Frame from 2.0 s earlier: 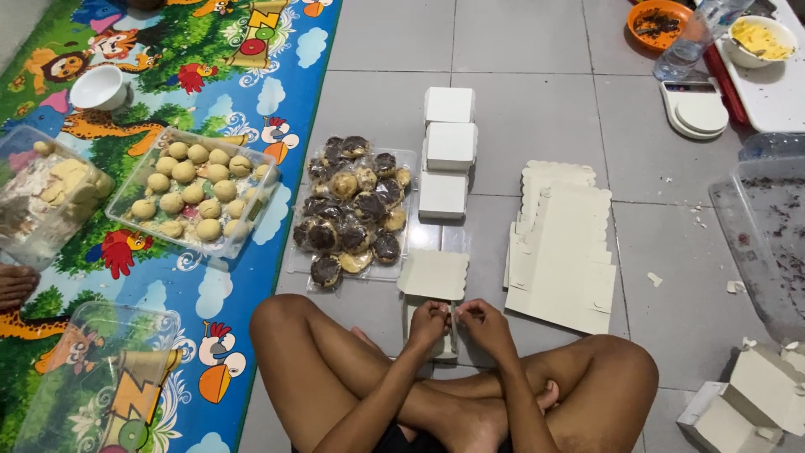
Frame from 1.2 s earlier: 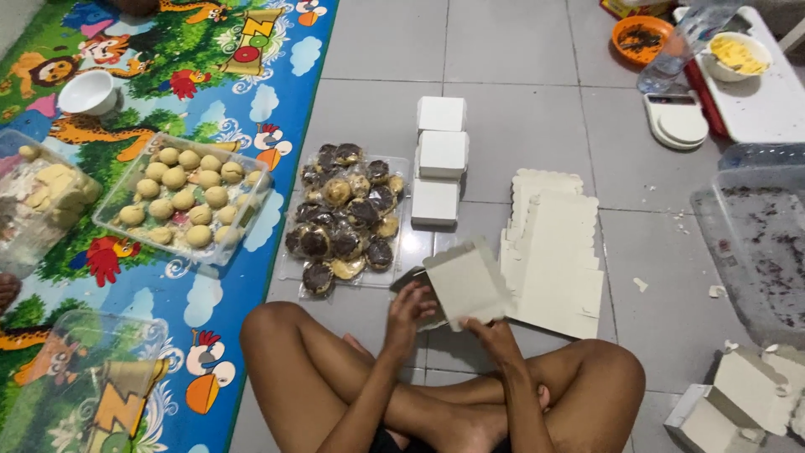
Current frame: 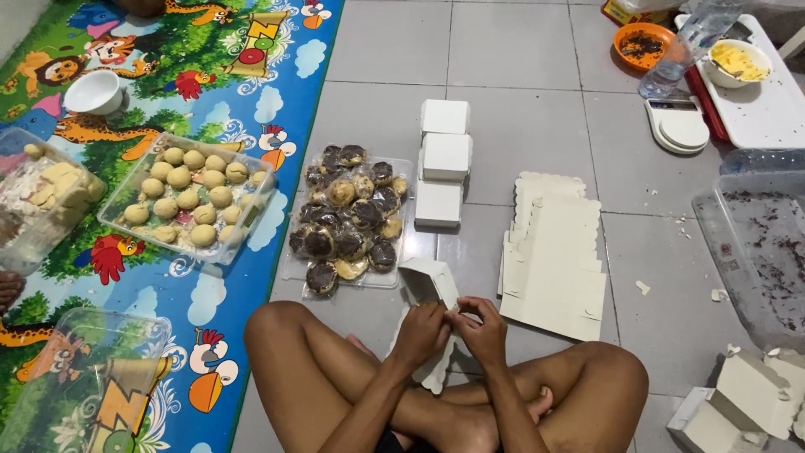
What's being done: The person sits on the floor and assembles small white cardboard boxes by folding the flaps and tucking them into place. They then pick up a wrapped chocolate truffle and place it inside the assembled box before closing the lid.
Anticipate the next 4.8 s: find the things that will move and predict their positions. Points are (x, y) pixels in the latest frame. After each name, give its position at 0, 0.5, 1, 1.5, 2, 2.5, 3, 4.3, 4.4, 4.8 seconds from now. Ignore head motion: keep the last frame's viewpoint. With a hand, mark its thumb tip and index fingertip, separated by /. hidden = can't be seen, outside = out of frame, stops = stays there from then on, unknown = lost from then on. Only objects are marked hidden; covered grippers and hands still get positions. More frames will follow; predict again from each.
white cardboard box with scalloped lid: (428, 321) (433, 323) (430, 317) (431, 321) (433, 320) (435, 316) (440, 317) (451, 300) (451, 300) (452, 307)
left hand: (449, 322)/(445, 317) (445, 324)/(446, 316) (439, 314)/(442, 315) (441, 314)/(440, 316) (445, 315)/(445, 318) (445, 312)/(448, 310) (451, 313)/(455, 308) (418, 297)/(427, 295) (417, 299)/(418, 288) (417, 295)/(418, 287)
right hand: (449, 313)/(460, 300) (445, 315)/(456, 296) (452, 309)/(452, 311) (451, 314)/(450, 311) (454, 309)/(457, 310) (454, 311)/(455, 313) (451, 316)/(455, 320) (479, 302)/(491, 288) (476, 303)/(492, 291) (483, 299)/(489, 290)

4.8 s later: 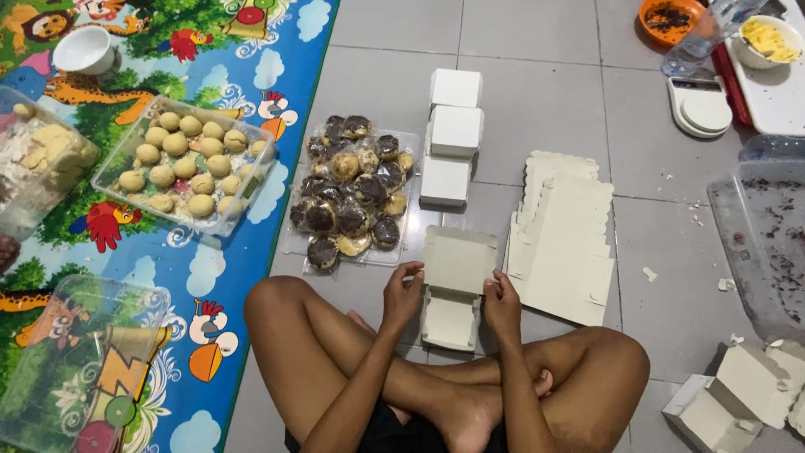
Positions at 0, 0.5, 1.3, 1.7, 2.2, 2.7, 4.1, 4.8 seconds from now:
white cardboard box with scalloped lid: (455, 287) (459, 286) (459, 286) (457, 286) (453, 284) (450, 286) (453, 305) (452, 300)
wrapped chocolate truffle: (320, 218) (320, 218) (323, 218) (332, 209) (436, 295) (447, 321) stops
left hand: (420, 274)/(422, 265) (364, 225)/(352, 209) (336, 228)/(323, 211) (344, 209)/(327, 196) (445, 304)/(440, 280) (454, 324)/(459, 313) (428, 273)/(444, 268) (439, 265)/(437, 255)

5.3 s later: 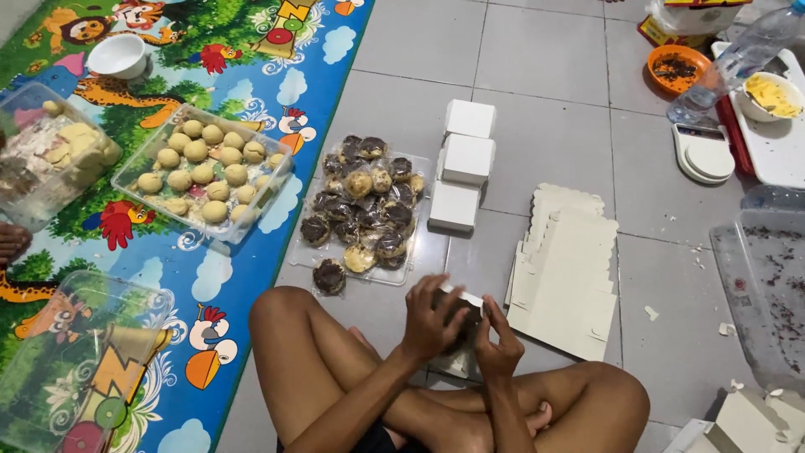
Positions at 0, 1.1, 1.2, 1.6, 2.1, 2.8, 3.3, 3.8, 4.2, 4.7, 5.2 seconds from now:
white cardboard box with scalloped lid: (457, 328) (453, 326) (452, 325) (452, 327) (450, 326) (448, 326) (450, 328) (449, 327) (449, 326) (453, 324) (471, 314)
left hand: (465, 307)/(461, 287) (466, 315)/(471, 311) (467, 313)/(469, 312) (471, 317)/(472, 309) (471, 316)/(472, 311) (467, 316)/(468, 308) (467, 316)/(470, 310) (459, 314)/(461, 317) (456, 311)/(459, 315) (471, 327)/(478, 311) (422, 269)/(439, 261)
right hand: (488, 315)/(490, 300) (479, 313)/(477, 308) (478, 312)/(477, 308) (477, 318)/(476, 312) (477, 317)/(476, 312) (476, 316)/(474, 312) (478, 319)/(476, 312) (471, 324)/(475, 320) (467, 325)/(468, 318) (476, 318)/(489, 301) (499, 314)/(513, 307)

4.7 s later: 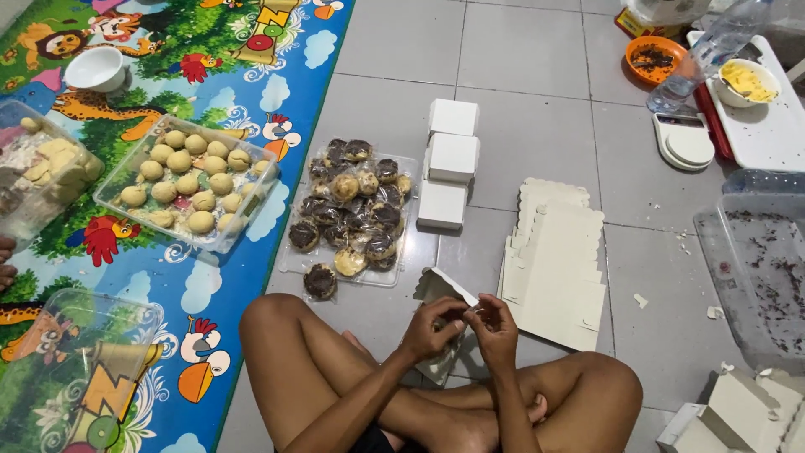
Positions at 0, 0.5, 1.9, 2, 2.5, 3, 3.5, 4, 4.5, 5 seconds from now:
white cardboard box with scalloped lid: (444, 322) (461, 311) (442, 339) stops
left hand: (461, 323)/(469, 307) (411, 269)/(427, 259) (462, 316)/(470, 314) (460, 315)/(468, 310) stops
right hand: (467, 314)/(479, 297) (490, 309)/(503, 301) (477, 316)/(470, 309) (476, 316)/(473, 310) (477, 314)/(471, 310) (476, 317)/(470, 313) stops

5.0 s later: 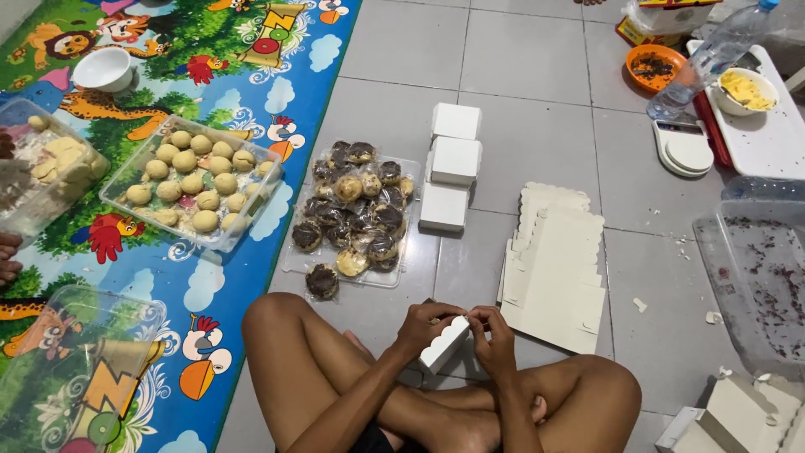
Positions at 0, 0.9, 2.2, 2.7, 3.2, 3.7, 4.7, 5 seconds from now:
left hand: (455, 320)/(463, 312) (457, 319)/(463, 317) (460, 322)/(463, 313) (458, 322)/(462, 315) (447, 324)/(462, 318) (445, 326)/(462, 323) stops

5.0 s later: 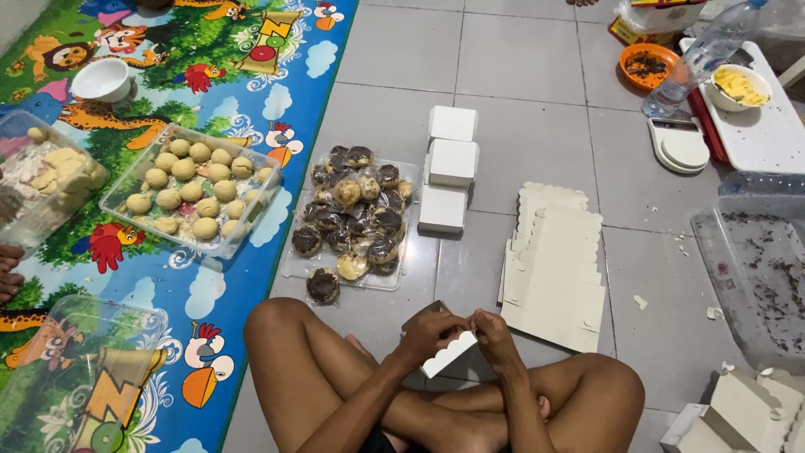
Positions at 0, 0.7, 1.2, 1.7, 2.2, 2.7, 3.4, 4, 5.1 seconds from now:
white cardboard box with scalloped lid: (440, 341) (445, 343) (441, 339) (441, 335) (416, 315) (436, 315) (450, 305) (458, 299) (452, 304)
wrapped chocolate truffle: hidden hidden hidden hidden (417, 322) (423, 327) (440, 319) (454, 312) hidden
left hand: (459, 330)/(467, 328) (456, 338)/(468, 340) (469, 328)/(465, 321) (446, 312)/(460, 306) (400, 280)/(406, 262) (415, 285)/(418, 275) (418, 298)/(424, 300) (423, 277)/(436, 276) (424, 306)/(422, 311)
right hand: (476, 309)/(472, 328) (477, 309)/(479, 335) (481, 313)/(474, 309) (499, 309)/(487, 295) (434, 348)/(460, 294) (465, 312)/(468, 286) (489, 328)/(474, 306) (510, 293)/(491, 282) (469, 309)/(483, 310)

